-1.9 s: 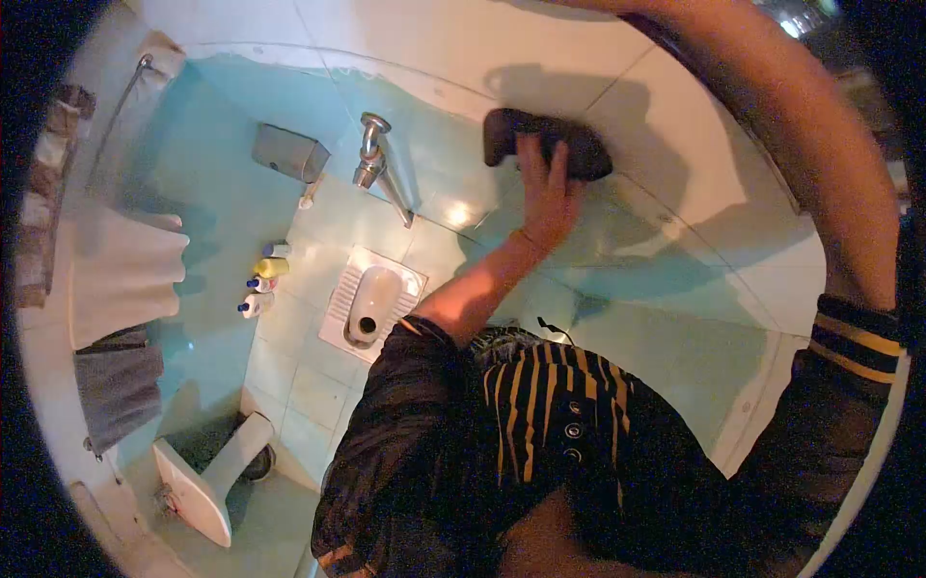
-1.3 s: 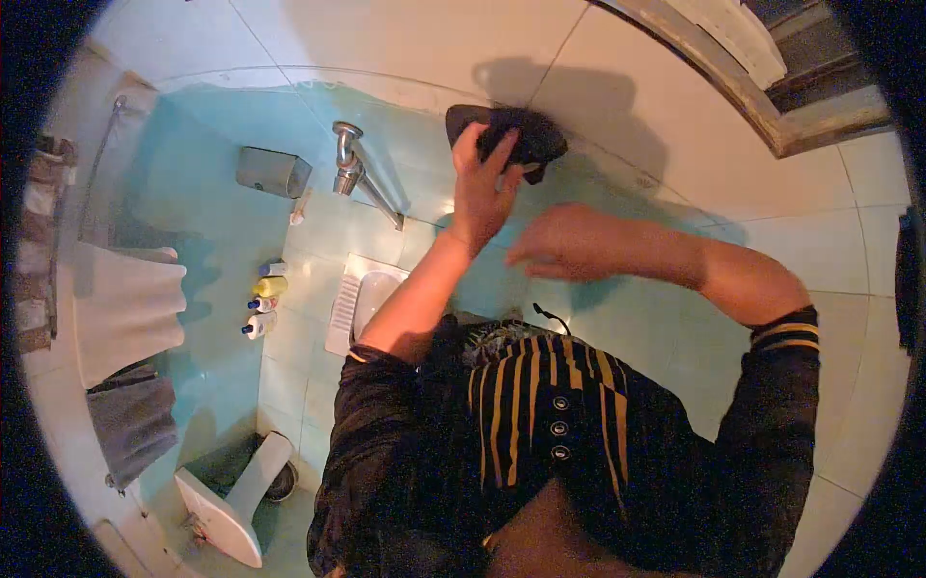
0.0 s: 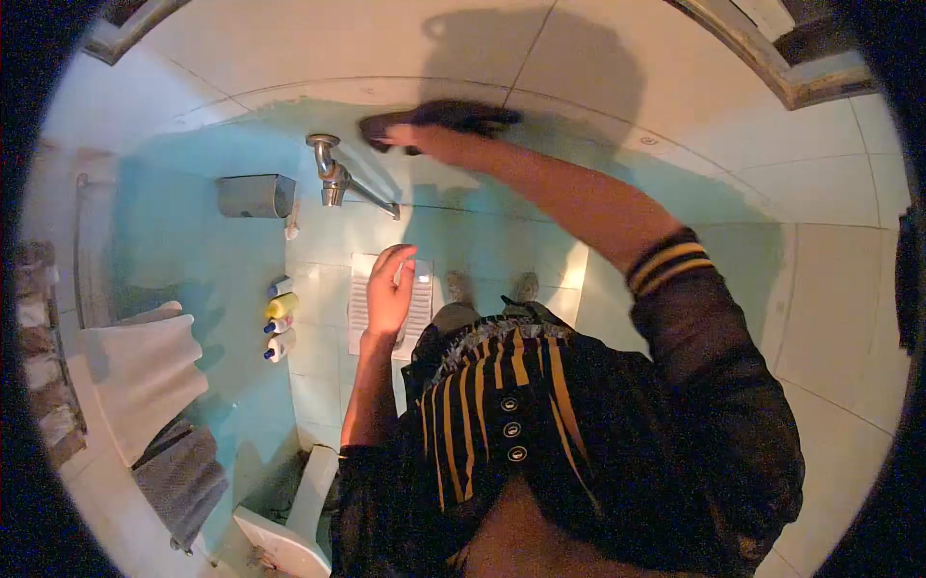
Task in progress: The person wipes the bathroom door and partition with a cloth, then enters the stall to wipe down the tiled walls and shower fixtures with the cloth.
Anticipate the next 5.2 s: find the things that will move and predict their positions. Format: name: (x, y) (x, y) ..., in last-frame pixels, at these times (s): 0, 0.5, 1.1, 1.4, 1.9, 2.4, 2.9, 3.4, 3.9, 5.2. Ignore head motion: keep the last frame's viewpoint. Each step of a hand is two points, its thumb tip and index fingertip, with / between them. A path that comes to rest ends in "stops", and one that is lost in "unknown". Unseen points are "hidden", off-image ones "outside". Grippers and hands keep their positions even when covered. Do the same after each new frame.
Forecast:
dark cleaning cloth: (441, 120) (618, 166) (632, 177) (710, 207) (825, 227) (705, 219) (722, 215) (592, 149) (576, 168) (414, 168)
left hand: (411, 263)/(414, 250) (426, 252)/(429, 242) (476, 259)/(479, 248) (544, 265)/(547, 255) (578, 261)/(578, 252) (549, 293)/(550, 282) (542, 316)/(542, 307) (477, 342)/(479, 331) (387, 387)/(384, 379) (429, 392)/(422, 385)
right hand: (400, 136)/(385, 144) (624, 171)/(608, 167) (615, 182)/(608, 181) (708, 207)/(697, 208) (851, 225)/(840, 231) (694, 217)/(690, 222) (713, 216)/(713, 217) (583, 160)/(575, 164) (552, 170)/(562, 180) (388, 177)/(399, 177)

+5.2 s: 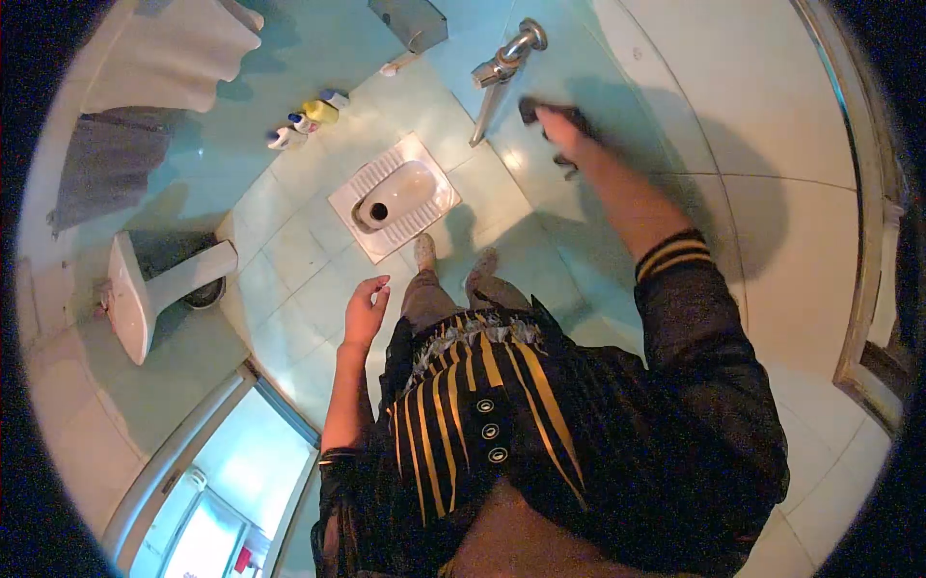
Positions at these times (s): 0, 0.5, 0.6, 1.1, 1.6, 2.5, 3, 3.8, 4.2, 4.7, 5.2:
dark cleaning cloth: (557, 127) (616, 222) (631, 257) (622, 211) (656, 342) (612, 396) (671, 410) (655, 419) (647, 434) (617, 460) (529, 508)
left hand: (389, 290)/(388, 280) (405, 267)/(407, 258) (401, 260)/(403, 250) (410, 250)/(416, 241) (486, 300)/(490, 292) (633, 370)/(620, 391) (662, 424)/(660, 408) (670, 422)/(665, 421) (647, 452)/(637, 443) (636, 465)/(622, 454) (611, 403)/(602, 397)
right hand: (536, 112)/(538, 121) (597, 211)/(591, 211) (615, 250)/(615, 250) (607, 204)/(603, 198) (642, 333)/(649, 328) (615, 420)/(607, 405) (489, 450)/(486, 440) (493, 472)/(488, 465) (522, 459)/(514, 449) (604, 474)/(608, 456) (532, 524)/(533, 513)

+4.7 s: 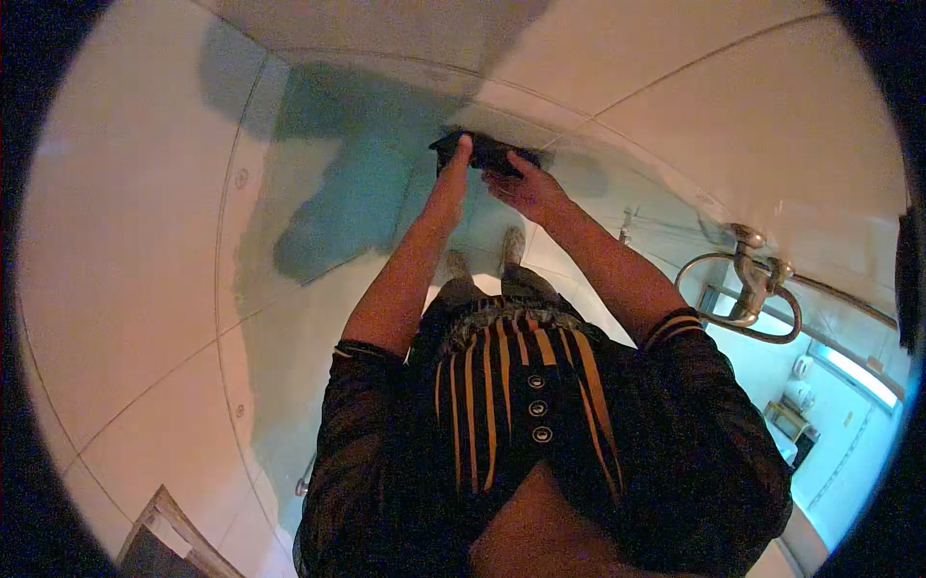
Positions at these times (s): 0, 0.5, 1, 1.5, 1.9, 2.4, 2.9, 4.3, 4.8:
dark cleaning cloth: (486, 152) (638, 224) (429, 124) (632, 198) (542, 181) (637, 212) (637, 261) (538, 369) (521, 349)
left hand: (462, 137)/(475, 140) (427, 223)/(436, 218) (410, 257)/(416, 247) (417, 235)/(423, 232) (409, 259)/(413, 256) (447, 241)/(450, 239) (545, 292)/(540, 283) (457, 461)/(462, 448) (496, 425)/(496, 418)
right hand: (520, 153)/(494, 156) (663, 208)/(647, 201) (454, 117)/(441, 125) (659, 198)/(638, 188) (541, 182)/(542, 194) (638, 204)/(627, 217) (638, 271)/(629, 269) (551, 376)/(547, 382) (536, 358)/(545, 344)

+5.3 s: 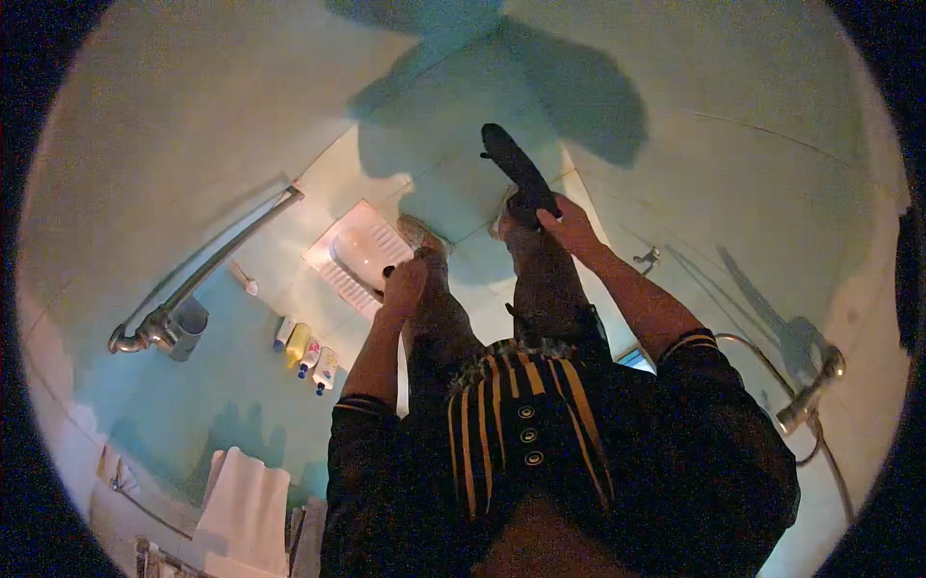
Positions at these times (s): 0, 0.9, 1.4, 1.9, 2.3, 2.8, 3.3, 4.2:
dark cleaning cloth: (519, 173) (458, 152) (435, 146) (437, 90) (385, 86) (417, 86) outside outside
left hand: (426, 273)/(419, 269) (449, 176)/(445, 161) (430, 128)/(440, 132) (423, 89)/(432, 79) (343, 98)/(360, 96) (205, 238)/(207, 235) stops
right hand: (540, 212)/(544, 202) (468, 141)/(466, 144) (449, 185)/(449, 173) (430, 65)/(422, 56) (397, 67)/(395, 72) (412, 73)/(411, 80) outside (363, 4)/outside

